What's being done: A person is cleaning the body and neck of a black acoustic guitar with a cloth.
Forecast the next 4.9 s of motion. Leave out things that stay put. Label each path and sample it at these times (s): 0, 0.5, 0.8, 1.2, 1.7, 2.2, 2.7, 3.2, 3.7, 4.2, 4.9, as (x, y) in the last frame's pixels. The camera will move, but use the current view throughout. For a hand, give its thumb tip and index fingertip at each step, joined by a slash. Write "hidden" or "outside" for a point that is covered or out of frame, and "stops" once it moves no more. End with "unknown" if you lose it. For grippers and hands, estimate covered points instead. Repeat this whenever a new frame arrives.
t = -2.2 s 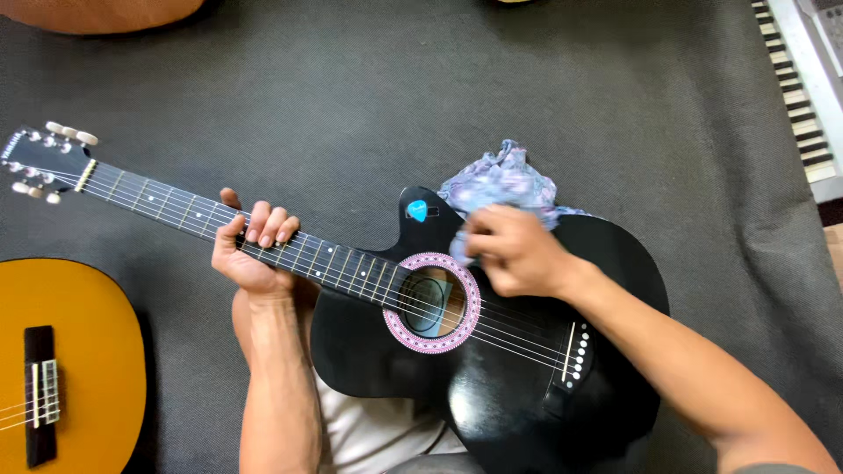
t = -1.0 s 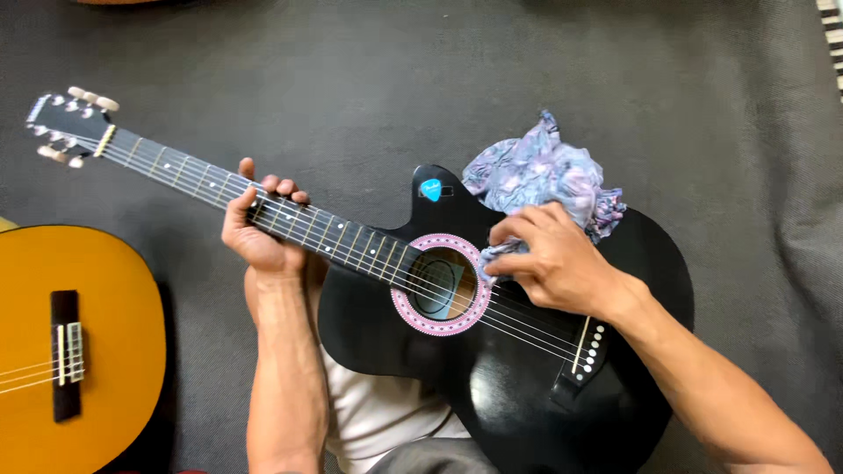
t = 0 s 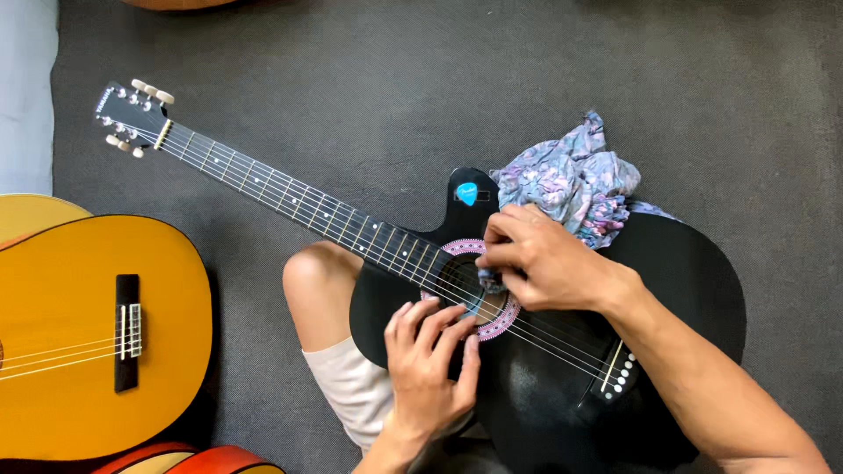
blue and purple patterned cloth: (569, 184) (564, 189) (570, 174) (578, 175) (572, 175) (556, 178) (550, 179) (523, 230) (524, 238) (568, 238) (605, 219)
left hand: (475, 338)/(474, 322) (520, 358)/(497, 300) (522, 366)/(492, 311) (516, 383)/(491, 324) (506, 397)/(486, 330) (478, 371)/(470, 352) (487, 312)/(466, 297) (470, 372)/(455, 379) (493, 350)/(462, 350) (546, 388)/(521, 392) (561, 410)/(553, 402)
right hand: (500, 265)/(486, 269) (489, 261)/(492, 271) (525, 290)/(502, 250) (507, 248)/(503, 246) (513, 257)/(515, 241) (549, 239)/(498, 216) (527, 277)/(491, 233) (541, 261)/(504, 227) (559, 284)/(522, 271) (615, 307)/(622, 291) (642, 310)/(617, 299)

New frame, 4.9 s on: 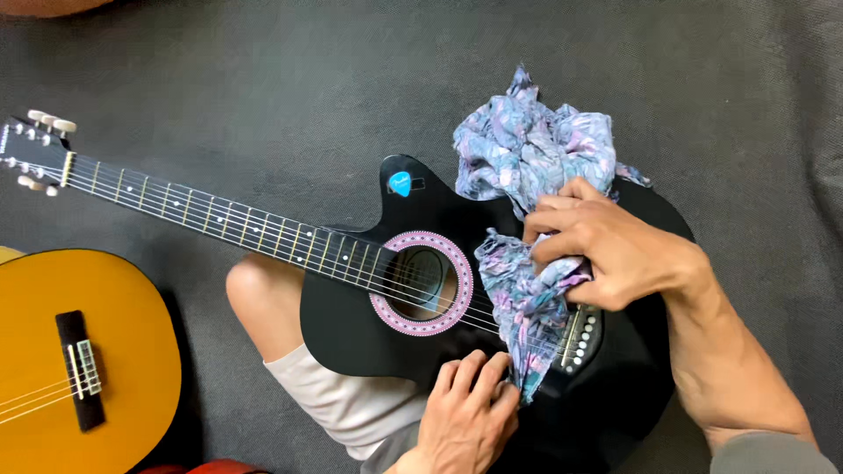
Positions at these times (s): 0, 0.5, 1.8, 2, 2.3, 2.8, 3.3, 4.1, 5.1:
blue and purple patterned cloth: (527, 198) (541, 202) (551, 208) (547, 217) (550, 205) (548, 202) (547, 196) (505, 211) (605, 180)
left hand: (510, 400)/(501, 393) (543, 346)/(512, 363) (532, 371)/(510, 388) (520, 390)/(495, 406) (533, 363)/(514, 379) (533, 353)/(512, 373) (536, 355)/(517, 375) (431, 326)/(410, 348) (183, 182)/(208, 197)
right hand: (573, 287)/(547, 279) (600, 227)/(549, 216) (621, 221)/(591, 211) (612, 249)/(580, 234) (630, 213)/(595, 195) (629, 200)/(595, 187) (629, 195)/(599, 185) (572, 205)/(550, 178) (641, 282)/(610, 240)

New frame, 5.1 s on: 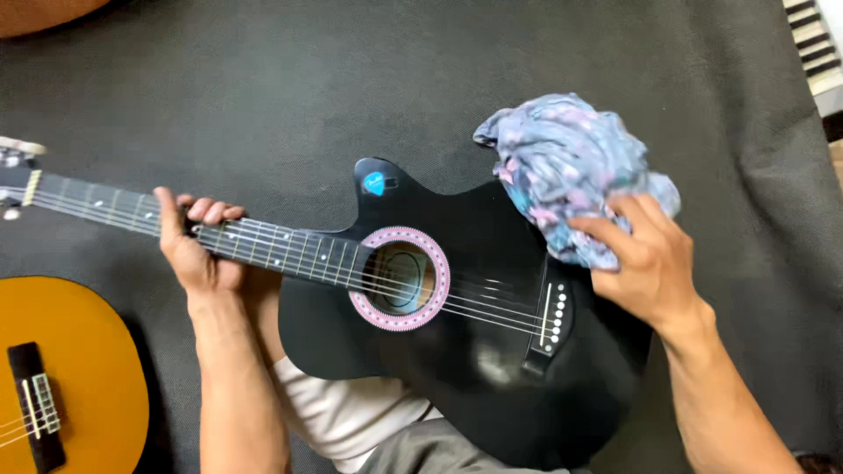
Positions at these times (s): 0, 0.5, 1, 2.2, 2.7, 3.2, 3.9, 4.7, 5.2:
black acoustic guitar: (399, 279) (403, 276) (405, 282) (405, 283) (402, 284) (389, 293) (401, 291) (402, 287) (403, 280)
blue and purple patterned cloth: (569, 169) (650, 342) hidden (626, 133) (425, 181) (435, 189) (435, 187) (430, 183) (494, 177)
left hand: (160, 192)/(186, 206) (159, 191)/(182, 202) (153, 211)/(181, 207) (158, 208)/(179, 208) (147, 211)/(173, 212) (136, 211)/(162, 212) (145, 210)/(171, 211) stops
right hand: (609, 260)/(578, 224) (652, 403)/(649, 392) unknown

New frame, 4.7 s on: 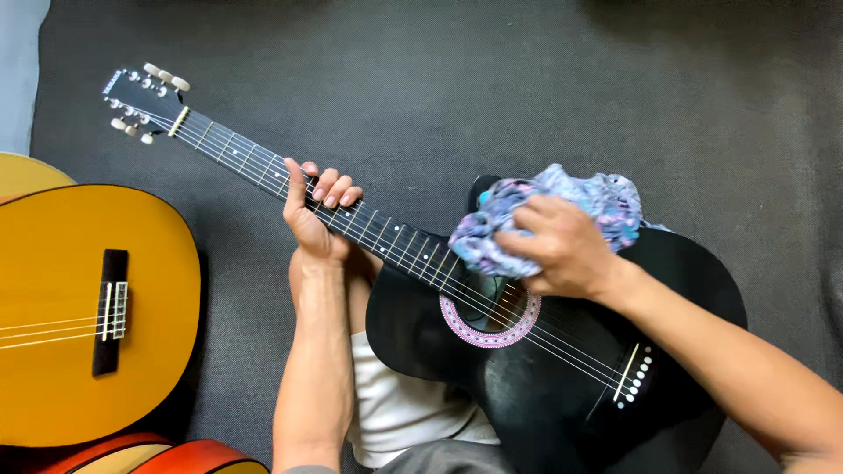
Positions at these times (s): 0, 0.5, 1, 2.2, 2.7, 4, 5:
blue and purple patterned cloth: (553, 208) (617, 218) (675, 213) (715, 249) (740, 249) (657, 432) (618, 373)
left hand: (287, 164)/(309, 172) (288, 161)/(311, 168) (297, 157)/(320, 171) (301, 164)/(322, 173) (302, 162)/(324, 173) (303, 172)/(318, 185) (300, 172)/(316, 182)
right hand: (519, 269)/(505, 242) (605, 305)/(599, 277) (663, 274)/(668, 251) (681, 259)/(692, 262) (678, 273)/(689, 269) (521, 378)/(528, 380) (425, 328)/(425, 326)

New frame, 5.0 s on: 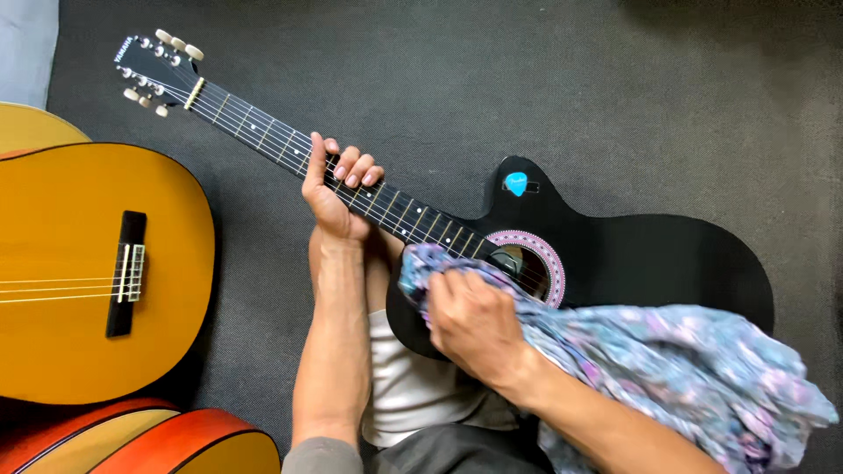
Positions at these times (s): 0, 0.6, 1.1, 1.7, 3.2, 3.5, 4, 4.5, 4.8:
blue and purple patterned cloth: (645, 355) (634, 355) (648, 374) (645, 371) (651, 387) (671, 425) (659, 448) (673, 446) (665, 437)
left hand: (314, 138)/(331, 150) (316, 139)/(333, 153) (316, 138)/(332, 156) (316, 137)/(332, 155) (326, 136)/(340, 157) (329, 136)/(343, 154) (329, 139)/(344, 155) (332, 140)/(345, 157) (339, 141)/(353, 155)
right hand: (443, 304)/(444, 302) (397, 303)/(397, 294) (456, 315)/(467, 323) (451, 332)/(466, 342) (441, 360)/(447, 355) (527, 357)/(538, 364) (541, 419)/(550, 419) (547, 354)/(555, 361) (576, 385)/(583, 404)

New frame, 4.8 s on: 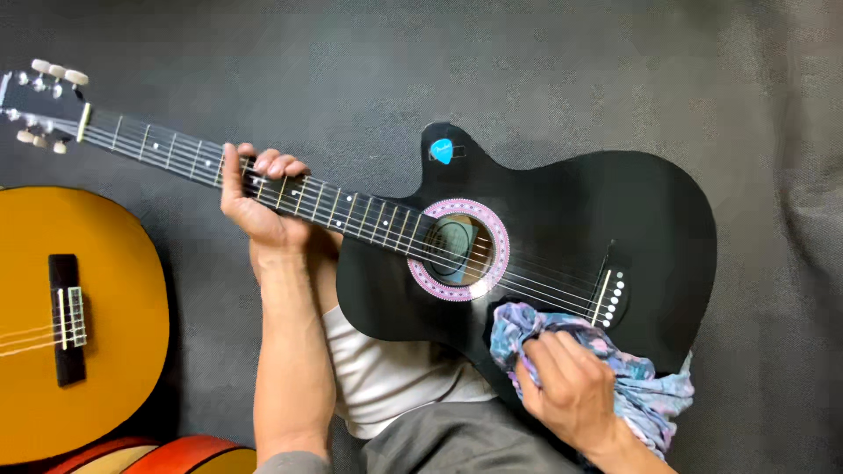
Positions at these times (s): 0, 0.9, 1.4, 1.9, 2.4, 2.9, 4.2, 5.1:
blue and purple patterned cloth: (613, 375) (614, 388) (638, 388) (649, 373) (597, 378) (624, 378) (608, 375) (609, 373)
left hand: (232, 145)/(251, 157) (263, 255)/(297, 250) (311, 253)/(330, 244) (311, 226)/(326, 230) (313, 230)/(327, 237) (313, 233)/(330, 240) (313, 232)/(328, 239) (310, 229)/(327, 233)
right hand: (525, 343)/(534, 360) (457, 346)/(466, 324) (579, 338)/(585, 335) (580, 347)/(586, 343) (457, 352)/(463, 343) (562, 342)/(565, 342) (524, 314)/(526, 315) (509, 338)/(517, 343)

